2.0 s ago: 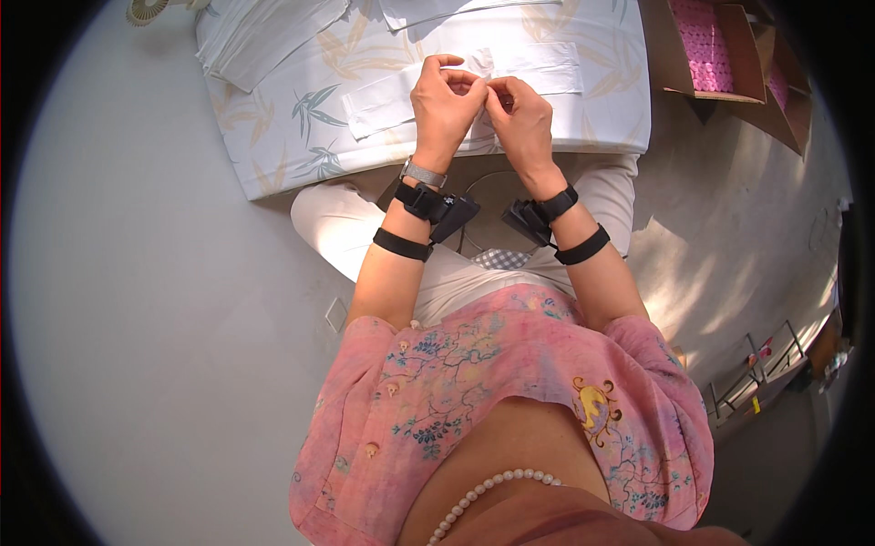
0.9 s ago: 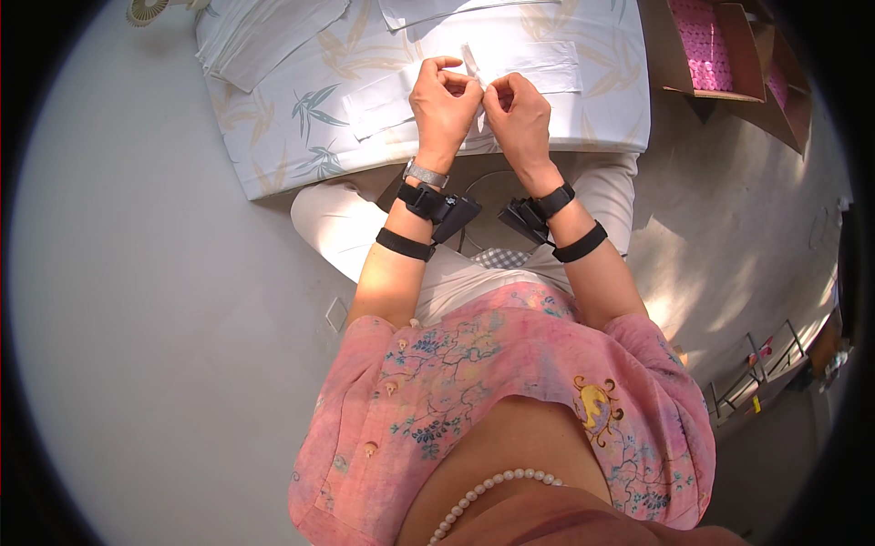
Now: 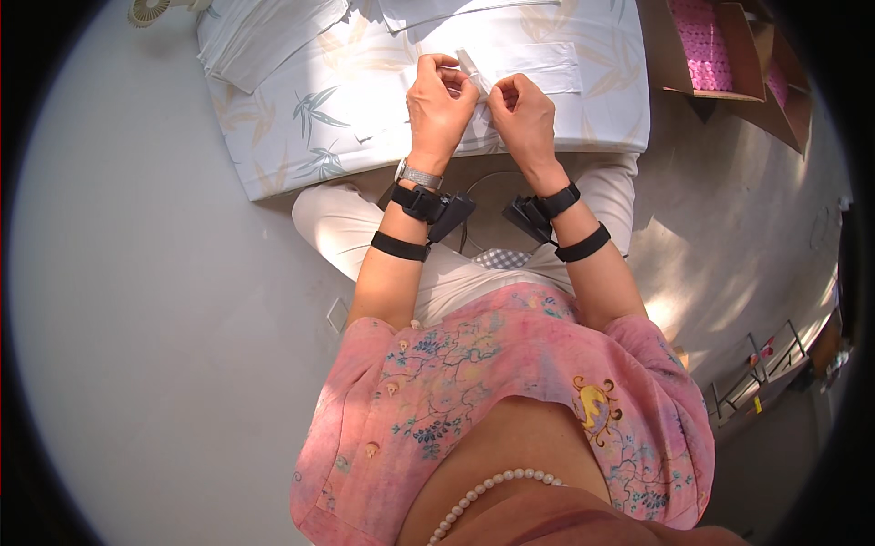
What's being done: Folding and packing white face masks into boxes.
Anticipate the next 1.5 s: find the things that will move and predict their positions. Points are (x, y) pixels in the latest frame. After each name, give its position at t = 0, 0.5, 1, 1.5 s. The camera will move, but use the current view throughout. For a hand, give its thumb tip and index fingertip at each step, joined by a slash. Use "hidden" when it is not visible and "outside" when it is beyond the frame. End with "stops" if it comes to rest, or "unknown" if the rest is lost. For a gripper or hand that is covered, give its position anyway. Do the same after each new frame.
left hand: (471, 82)/(451, 62) (475, 84)/(464, 64) (475, 83)/(465, 65) (452, 82)/(463, 77)
right hand: (494, 90)/(499, 93) (480, 95)/(499, 74) (496, 86)/(500, 78) (497, 88)/(506, 80)

